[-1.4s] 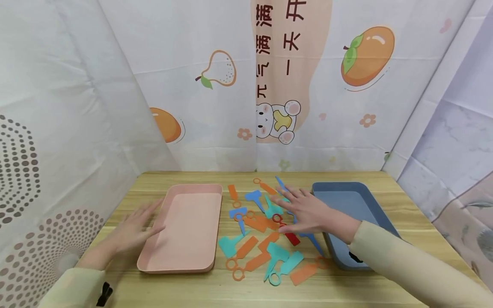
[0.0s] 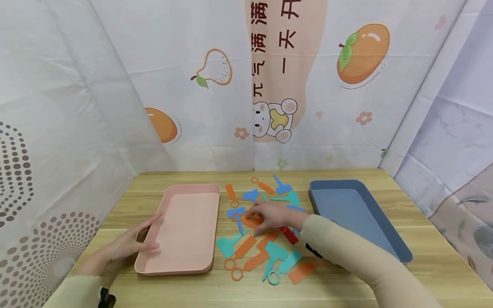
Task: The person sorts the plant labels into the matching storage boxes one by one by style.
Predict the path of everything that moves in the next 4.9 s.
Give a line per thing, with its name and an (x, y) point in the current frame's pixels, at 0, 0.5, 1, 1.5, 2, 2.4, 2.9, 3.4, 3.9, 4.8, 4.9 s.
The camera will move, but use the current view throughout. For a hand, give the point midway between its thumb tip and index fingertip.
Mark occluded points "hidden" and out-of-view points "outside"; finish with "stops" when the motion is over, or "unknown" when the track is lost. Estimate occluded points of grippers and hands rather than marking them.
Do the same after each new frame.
orange ring-top plant label: (250, 223) (248, 223) (246, 225) (246, 226) (245, 225) (244, 220) (239, 202) (209, 208) (188, 232) (193, 244) (193, 244)
right hand: (247, 229) (249, 228) (251, 227) (250, 228) (248, 226) (248, 224) (240, 206) (213, 209) (192, 226) (190, 233) (191, 231)

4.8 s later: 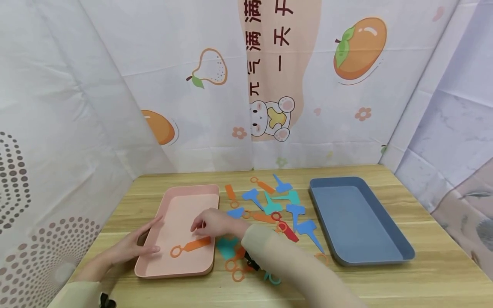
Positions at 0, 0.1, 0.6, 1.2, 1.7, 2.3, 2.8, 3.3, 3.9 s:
right hand: (190, 235) (190, 232) (218, 215) (249, 217) (257, 224) (258, 221) (258, 222) (257, 222) (253, 215)

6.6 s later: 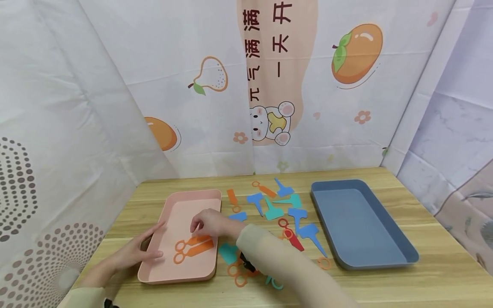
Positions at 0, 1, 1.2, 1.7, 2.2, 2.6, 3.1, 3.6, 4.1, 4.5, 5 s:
orange ring-top plant label: (240, 260) (240, 260) (240, 260) (240, 260) (240, 260) (244, 255) (245, 255) (245, 251) (247, 241) (245, 223) (222, 212)
right hand: (190, 236) (229, 209) (243, 208) (250, 228) (237, 253) (243, 259) (246, 259) (246, 250) (249, 237) (245, 221) (222, 211)

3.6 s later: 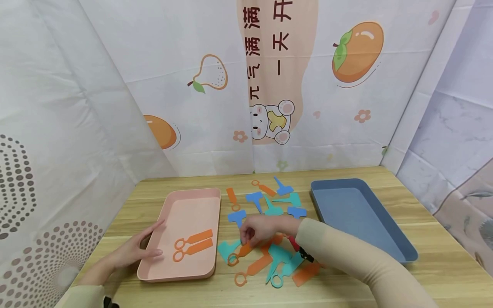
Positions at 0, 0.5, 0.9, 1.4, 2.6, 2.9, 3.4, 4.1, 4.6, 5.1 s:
orange ring-top plant label: (244, 250) (246, 239) (244, 222) (221, 211) (194, 243) stops
right hand: (245, 248) (248, 235) (245, 220) (222, 209) (192, 240) (193, 242) (192, 234) (232, 203) (233, 197) (228, 202)

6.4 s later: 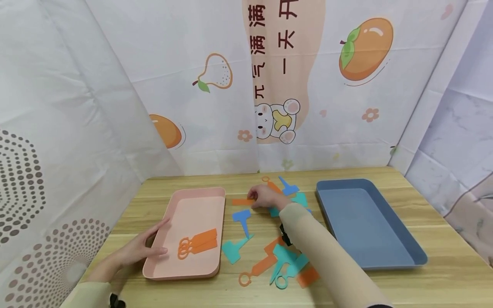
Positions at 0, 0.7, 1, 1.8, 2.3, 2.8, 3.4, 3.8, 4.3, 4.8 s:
orange ring-top plant label: (245, 202) (242, 204) (242, 204) (243, 206) (237, 191) (211, 194) (198, 222) (199, 233) stops
right hand: (249, 204) (244, 208) (243, 205) (244, 207) (239, 194) (213, 197) (200, 220) (199, 231) (201, 225) (224, 198)

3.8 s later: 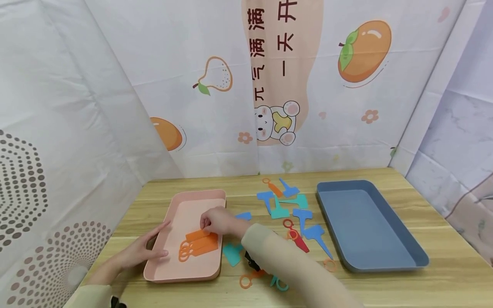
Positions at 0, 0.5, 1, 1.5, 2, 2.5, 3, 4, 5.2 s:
orange ring-top plant label: (273, 188) (273, 188) (273, 188) (273, 188) (273, 188) (271, 189) (270, 192) (270, 195) (244, 185)
right hand: (200, 233) (202, 226) (224, 200) (262, 187) (274, 192) (274, 193) (274, 194) (274, 197) (249, 187)

